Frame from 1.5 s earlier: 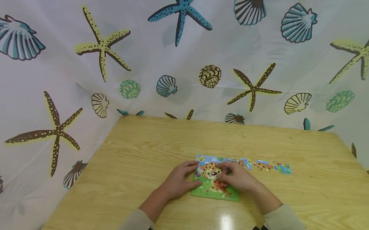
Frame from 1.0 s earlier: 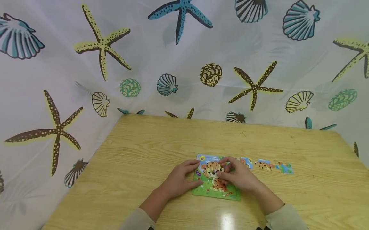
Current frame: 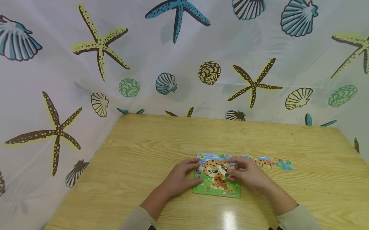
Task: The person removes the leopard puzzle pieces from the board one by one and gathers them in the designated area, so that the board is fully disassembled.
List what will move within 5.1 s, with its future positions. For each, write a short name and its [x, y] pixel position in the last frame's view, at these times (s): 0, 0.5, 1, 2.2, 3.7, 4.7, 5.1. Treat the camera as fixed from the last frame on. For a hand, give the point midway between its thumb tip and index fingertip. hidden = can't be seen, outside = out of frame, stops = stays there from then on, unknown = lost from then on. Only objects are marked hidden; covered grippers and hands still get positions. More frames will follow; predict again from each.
leopard face puzzle piece: [223, 173] [231, 171] [242, 173] [267, 175] [267, 177] stops
right hand: [212, 161] [220, 160] [231, 163] [251, 165] [249, 166] [216, 165] [217, 166]

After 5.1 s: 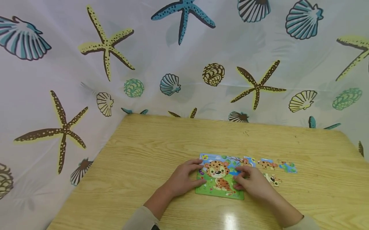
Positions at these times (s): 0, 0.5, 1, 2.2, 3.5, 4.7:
blue and green puzzle piece with tail tip: [234, 174] [235, 174] [235, 172] [250, 169] [285, 173] [297, 180]
right hand: [220, 167] [221, 167] [222, 165] [238, 158] [268, 163] [278, 169]

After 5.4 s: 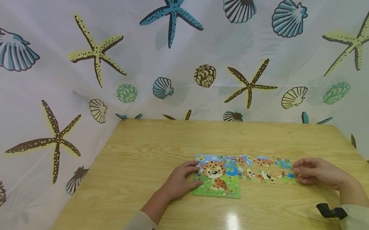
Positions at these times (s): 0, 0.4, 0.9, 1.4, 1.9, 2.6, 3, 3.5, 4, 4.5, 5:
right hand: [273, 163] [264, 160] [253, 162] [241, 163] [228, 164] [209, 170] [198, 172] [193, 173] [191, 173] stops

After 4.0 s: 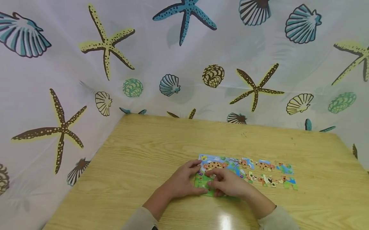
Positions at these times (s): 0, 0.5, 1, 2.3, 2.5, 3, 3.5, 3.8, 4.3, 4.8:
green grass corner puzzle piece: [204, 185] [204, 185] [203, 184] [206, 181] [210, 181] [228, 185] [246, 190] [248, 193] stops
right hand: [194, 172] [194, 170] [194, 169] [198, 168] [203, 167] [217, 174] [231, 178] [233, 181] stops

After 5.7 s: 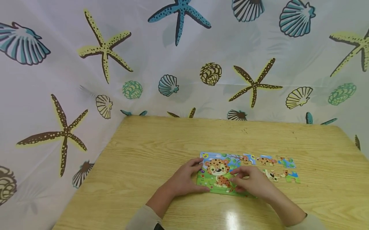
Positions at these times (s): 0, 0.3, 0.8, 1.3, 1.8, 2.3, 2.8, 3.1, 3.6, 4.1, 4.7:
leopard body and paws puzzle piece: [221, 183] [221, 183] [219, 183] [220, 182] [222, 182] [228, 182] [234, 182] [241, 183] [249, 185] [259, 186] [269, 188]
right hand: [216, 170] [210, 172] [208, 174] [211, 173] [212, 173] [218, 172] [225, 173] [228, 174] [236, 176] [245, 176] [253, 178]

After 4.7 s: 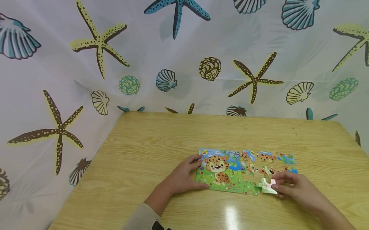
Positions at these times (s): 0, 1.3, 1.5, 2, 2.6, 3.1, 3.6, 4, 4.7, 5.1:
leopard body and paws puzzle piece: [269, 186] [277, 189] [279, 189] [279, 189] [279, 189] [279, 189] [279, 189] [279, 189] hidden hidden
green corner puzzle piece with leopard tail: [233, 183] [233, 183] [233, 183] [233, 183] [233, 183] [233, 183] [233, 183] [232, 182] [236, 181] [240, 181]
right hand: [252, 175] [258, 178] [259, 176] [251, 174] [236, 171] [221, 170] [216, 173] [216, 171] [222, 168] [225, 167]

